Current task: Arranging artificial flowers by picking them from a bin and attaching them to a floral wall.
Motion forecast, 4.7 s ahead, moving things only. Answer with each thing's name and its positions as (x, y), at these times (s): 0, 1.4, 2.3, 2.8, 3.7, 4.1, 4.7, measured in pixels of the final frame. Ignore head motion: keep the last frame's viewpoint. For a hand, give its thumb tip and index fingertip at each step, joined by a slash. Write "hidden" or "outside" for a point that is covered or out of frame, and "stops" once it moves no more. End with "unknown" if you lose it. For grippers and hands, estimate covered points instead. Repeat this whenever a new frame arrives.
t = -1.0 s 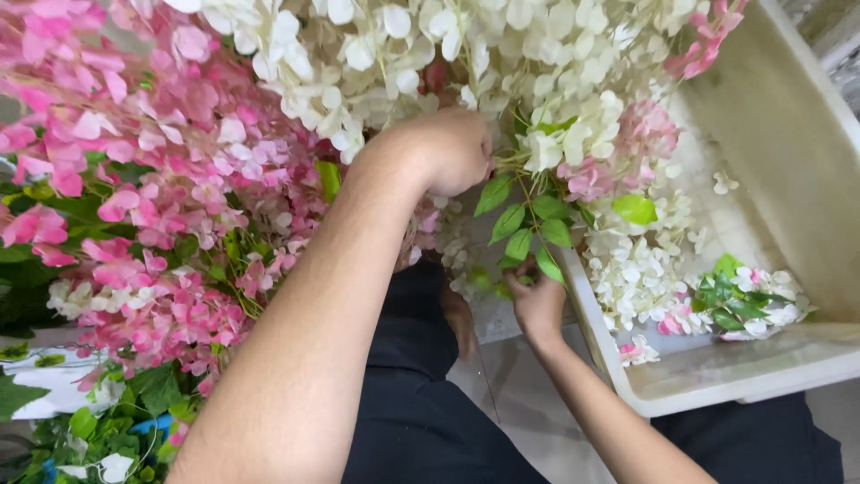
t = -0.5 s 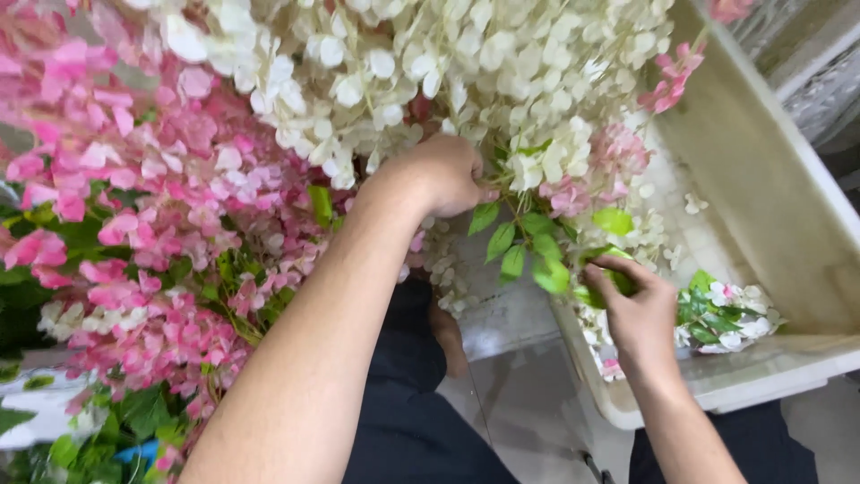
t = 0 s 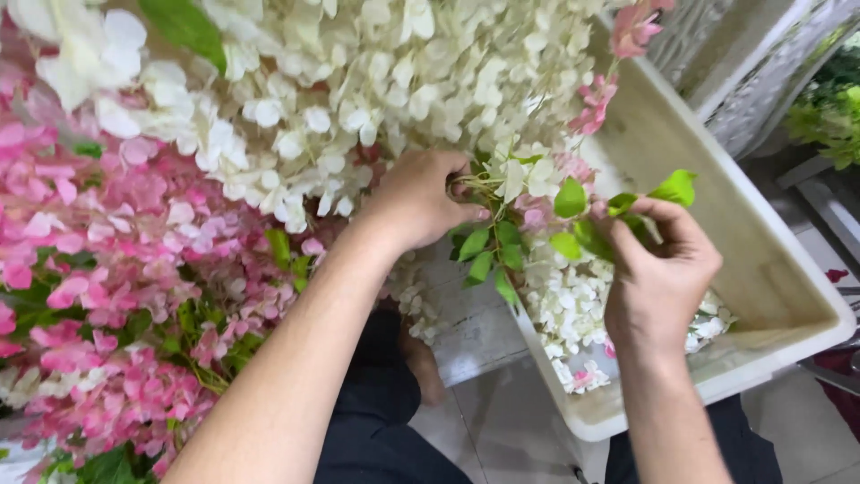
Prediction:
bright green leaf sprig: (622, 215) (618, 217) (605, 220) (599, 215) (620, 208) (617, 194) (606, 192)
bunch of white and pink flower stems with leaves: (521, 204) (561, 195) (558, 198) (545, 202) (545, 209) (549, 205) (551, 203)
left hand: (490, 220)/(471, 162) (543, 199)/(513, 204) (538, 205)/(507, 204) (535, 205)/(501, 203) (549, 209)/(520, 210) (552, 200)/(523, 204) (540, 201)/(524, 204)
right hand: (603, 215)/(627, 207) (571, 203)/(577, 193) (559, 205)/(567, 193) (552, 207)/(559, 195) (571, 195)/(580, 185) (580, 190)/(579, 179) (564, 188)/(565, 187)

